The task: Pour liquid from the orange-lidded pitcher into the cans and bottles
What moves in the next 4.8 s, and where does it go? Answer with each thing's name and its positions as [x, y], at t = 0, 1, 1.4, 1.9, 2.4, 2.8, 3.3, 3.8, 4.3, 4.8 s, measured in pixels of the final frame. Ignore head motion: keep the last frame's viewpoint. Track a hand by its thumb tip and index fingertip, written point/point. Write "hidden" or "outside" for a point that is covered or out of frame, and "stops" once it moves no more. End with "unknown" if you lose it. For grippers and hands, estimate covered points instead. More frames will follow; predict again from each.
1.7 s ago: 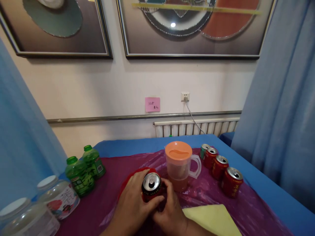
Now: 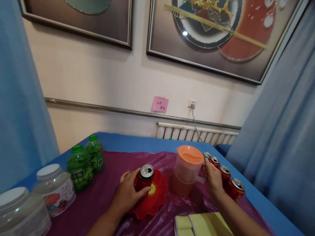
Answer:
red soda can with black top band: [145, 179] [147, 183] [148, 184] stops
clear pitcher with orange lid: [187, 170] [181, 171] [178, 173] stops
left hand: [147, 186]/[144, 170] [149, 195]/[147, 173] [150, 196]/[148, 174] [151, 199]/[149, 174] stops
right hand: [205, 160]/[206, 169] [182, 146]/[196, 152] [176, 148]/[191, 152] stops

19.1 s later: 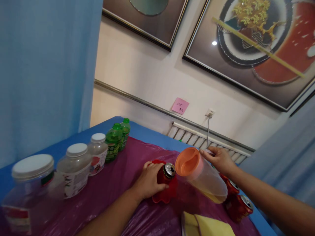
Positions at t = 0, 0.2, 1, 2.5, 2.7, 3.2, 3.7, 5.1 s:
red soda can with black top band: [166, 174] [166, 174] [166, 175] [167, 175] [166, 175] [166, 176] [166, 176] [166, 168]
clear pitcher with orange lid: [200, 175] [200, 175] [201, 176] [201, 176] [201, 176] [201, 176] [201, 176] [199, 184]
left hand: [167, 190]/[168, 168] [168, 190]/[168, 168] [168, 190]/[168, 168] [167, 190]/[168, 168] [168, 191]/[168, 169] [168, 191]/[168, 169] [168, 190]/[168, 169] [162, 176]/[162, 159]
right hand: [200, 151]/[214, 158] [200, 151]/[213, 159] [200, 151]/[213, 159] [200, 152]/[214, 159] [200, 152]/[214, 159] [199, 152]/[213, 159] [199, 152]/[213, 160] [224, 175]/[218, 184]

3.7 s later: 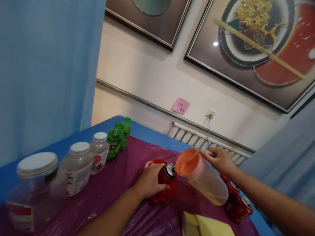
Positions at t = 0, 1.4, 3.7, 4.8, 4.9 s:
red soda can with black top band: [168, 175] [168, 167] [285, 224] outside outside
clear pitcher with orange lid: [201, 176] [199, 184] [208, 184] stops
left hand: [168, 190]/[169, 169] [163, 175]/[162, 159] unknown
right hand: [200, 152]/[214, 160] [225, 175]/[219, 184] [257, 217]/[264, 216] unknown

